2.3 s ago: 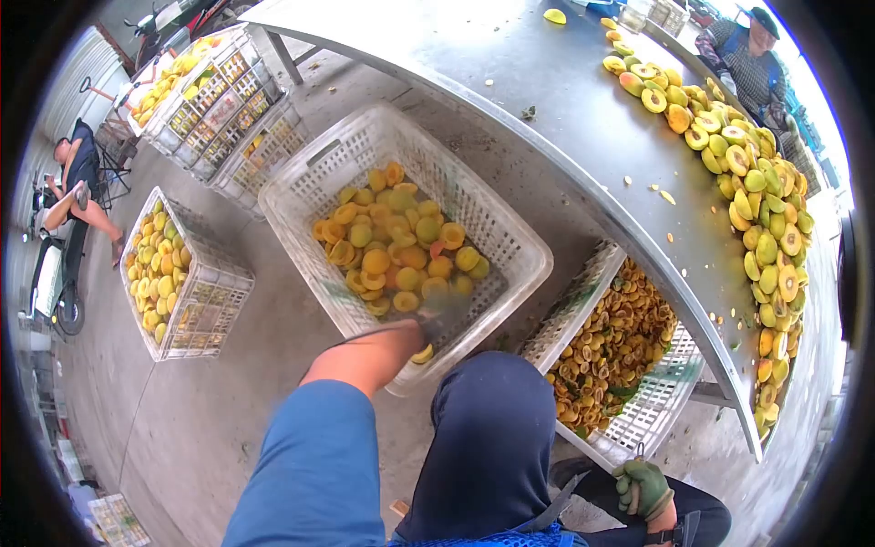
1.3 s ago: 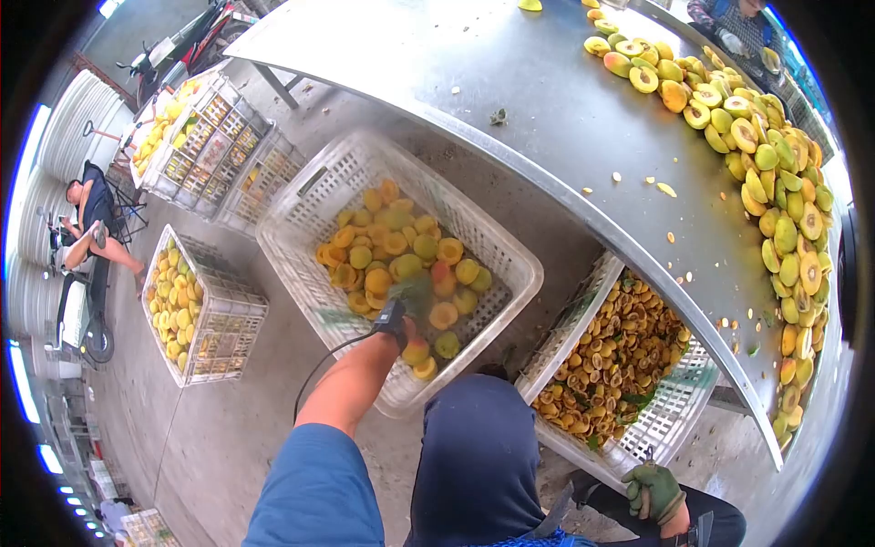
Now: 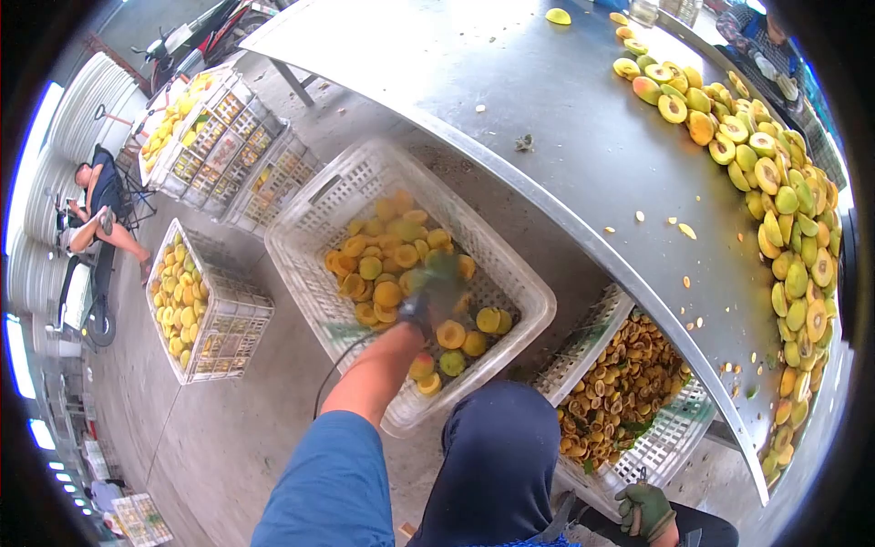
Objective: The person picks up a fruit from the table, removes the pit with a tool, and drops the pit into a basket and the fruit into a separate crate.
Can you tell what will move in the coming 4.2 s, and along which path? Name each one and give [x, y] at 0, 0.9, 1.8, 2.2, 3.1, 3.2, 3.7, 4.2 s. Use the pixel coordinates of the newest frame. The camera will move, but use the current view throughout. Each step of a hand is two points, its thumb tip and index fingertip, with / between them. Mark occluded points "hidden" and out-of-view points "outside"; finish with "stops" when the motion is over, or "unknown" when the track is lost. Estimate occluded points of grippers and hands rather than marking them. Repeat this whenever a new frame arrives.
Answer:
metal pitting tool: [641, 476] [639, 473] [784, 403] hidden [833, 276] [834, 277] [835, 359] hidden
pile of peach halves: [779, 185] [779, 185] [779, 185] [779, 185] [776, 259] [775, 260] [767, 275] [767, 275]
left hand: [460, 292]/[458, 273] [401, 287]/[388, 261] [737, 275]/[713, 282] [833, 272]/[839, 237] [799, 236]/[796, 228] [800, 251]/[795, 235] [753, 153]/[756, 142] [728, 159]/[717, 141]
right hand: [630, 494]/[620, 500] [630, 488]/[618, 499] [772, 418]/[760, 422] [816, 425]/[808, 426] [833, 278]/[826, 272] [833, 282]/[826, 277] [830, 338]/[833, 323] [808, 449]/[811, 433]

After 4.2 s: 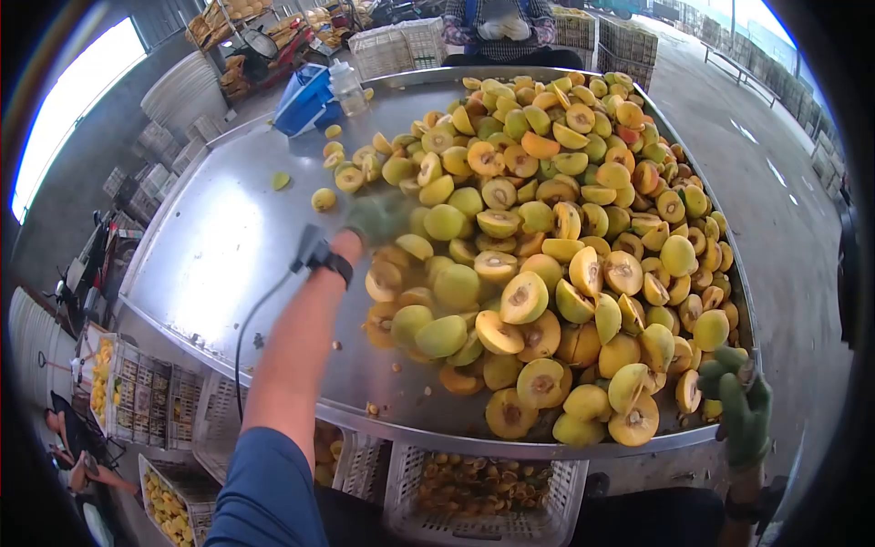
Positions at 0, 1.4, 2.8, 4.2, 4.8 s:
metal pitting tool: [745, 372] outside outside outside outside
left hand: [407, 211]/[402, 198] outside outside outside outside
right hand: [724, 382]/[718, 357] outside outside outside outside

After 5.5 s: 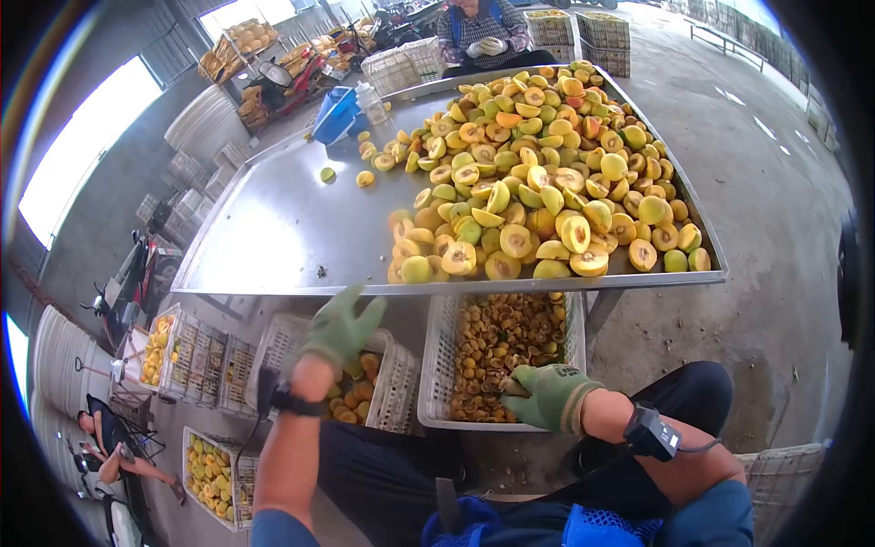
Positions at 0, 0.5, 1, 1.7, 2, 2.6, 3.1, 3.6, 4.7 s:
metal pitting tool: [511, 386] [543, 305] [512, 339] [507, 347] [509, 362] [518, 376] [522, 369] [526, 378] [524, 392]
yellow-green peach half: [459, 258] [477, 265] [482, 342] [490, 340] [496, 345] [502, 355] [501, 352] [502, 360] [497, 373]
left hand: [379, 306]/[360, 287] [487, 266]/[482, 255] [439, 307]/[486, 312] [492, 325]/[503, 316] [500, 335]/[507, 314] [517, 354]/[522, 323] [504, 343]/[516, 325] [506, 359]/[513, 330] [499, 372]/[501, 326]
right hand: [506, 399]/[518, 389] [531, 320]/[538, 321] [506, 347]/[516, 342] [504, 370]/[517, 362] [509, 385]/[514, 372] [524, 394]/[527, 386] [516, 398]/[520, 408] [519, 407]/[522, 421] [526, 428]/[550, 430]

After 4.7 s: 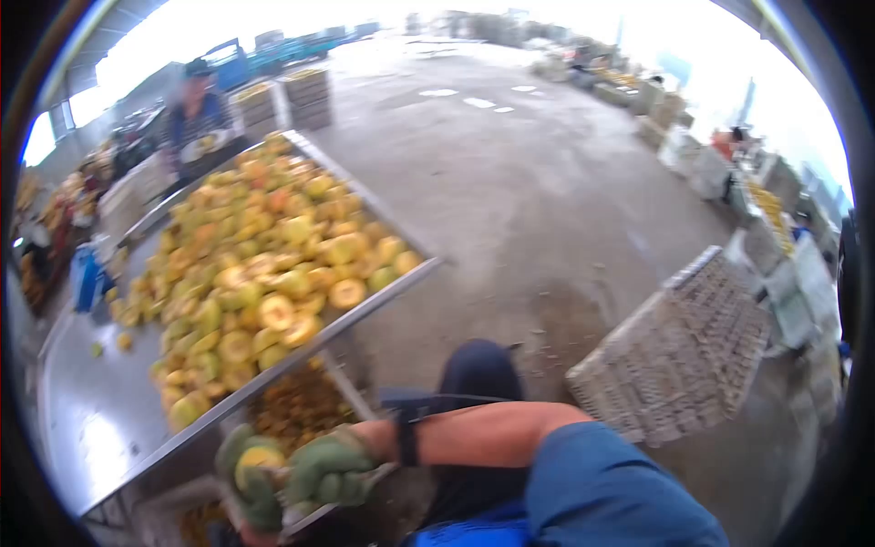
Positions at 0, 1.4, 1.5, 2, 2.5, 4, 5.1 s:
metal pitting tool: [278, 473] [266, 458] [271, 454] [278, 450] [263, 441] [219, 385] [242, 394]
yellow-green peach half: [258, 468] [244, 450] [250, 447] [253, 452] [236, 460] hidden hidden
yellow-green peach half: [185, 413] [185, 413] [185, 413] [185, 413] [185, 413] [192, 395] [233, 406]
left hand: [249, 468]/[240, 430] [210, 440]/[240, 411] [216, 434]/[250, 412] [241, 444]/[252, 412] [213, 447]/[239, 412] [180, 405]/[184, 369] [214, 389]/[231, 383]
right hand: [304, 498]/[320, 489] [268, 481]/[276, 471] [276, 477]/[283, 465] [284, 471]/[291, 458] [279, 454]/[291, 479] [215, 400]/[225, 414] [246, 415]/[248, 401]

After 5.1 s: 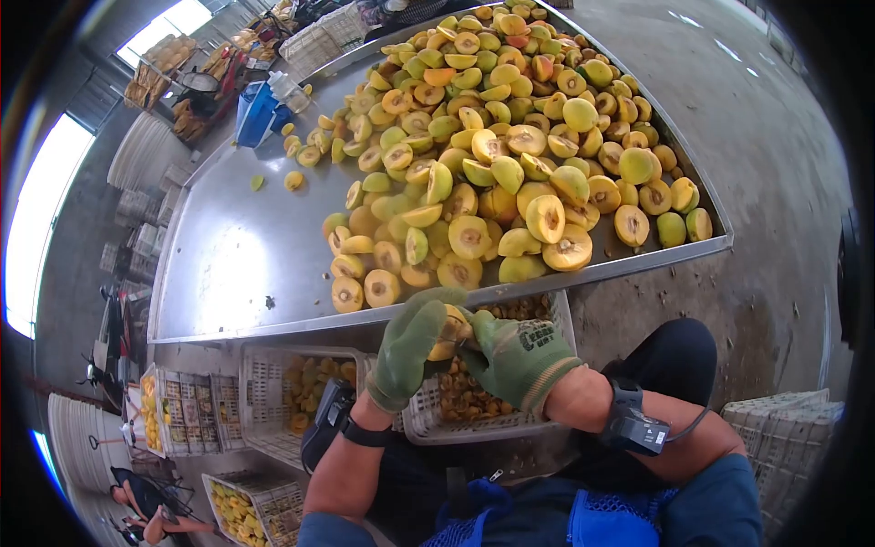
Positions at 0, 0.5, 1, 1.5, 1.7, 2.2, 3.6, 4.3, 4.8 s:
metal pitting tool: [468, 320] [460, 329] [465, 338] [457, 350] [467, 350] [465, 353] [476, 381] [449, 333] [453, 348]
yellow peach half: [347, 294] [347, 294] [347, 294] [347, 294] [347, 294] [347, 294] [347, 294] [406, 333] [422, 353]
left hand: [433, 308]/[456, 299] [426, 306]/[442, 294] [431, 306]/[443, 292] [426, 321]/[435, 298] [435, 330]/[443, 301] [444, 333]/[457, 300] [329, 295]/[309, 287] [413, 351]/[394, 298] [388, 325]/[436, 313]
right hand: [465, 353]/[471, 329] [452, 357]/[468, 343] [461, 356]/[478, 343] [451, 371]/[459, 361] [454, 378]/[461, 383] [465, 379]/[490, 399] [469, 371]/[504, 385] [433, 362]/[440, 365] [449, 368]/[469, 355]

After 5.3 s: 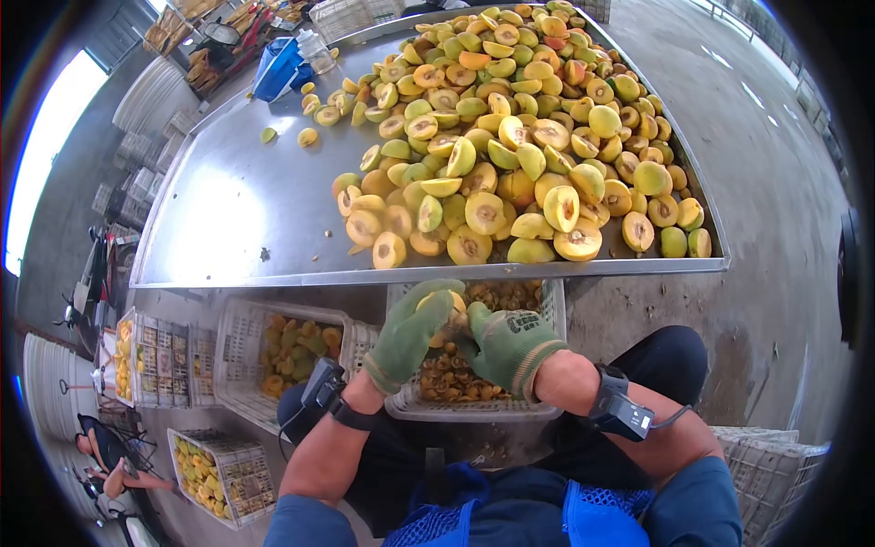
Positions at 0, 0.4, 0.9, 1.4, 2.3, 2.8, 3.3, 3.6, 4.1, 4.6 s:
metal pitting tool: [462, 323] [459, 326] [453, 321] [455, 309] [465, 321] [460, 325] [461, 336] [462, 338] [472, 345] [479, 351]
yellow peach half: [443, 315] [442, 313] [444, 306] [437, 302] [445, 319] [444, 320] [450, 317] [452, 322] [448, 330] [449, 332]
left hand: [441, 298]/[459, 290] [438, 300]/[456, 291] [426, 289]/[442, 276] [415, 283]/[440, 269] [434, 293]/[463, 284] [448, 304]/[464, 287] [445, 303]/[464, 297] [454, 308]/[468, 299] [464, 327]/[467, 298] [468, 341]/[472, 296]
right hand: [458, 343]/[479, 328] [454, 346]/[469, 333] [451, 339]/[459, 333] [453, 327]/[455, 327] [467, 337]/[480, 318] [464, 339]/[477, 321] [461, 351]/[474, 333] [467, 359]/[477, 350] [475, 370]/[481, 361] [476, 389]/[479, 401]

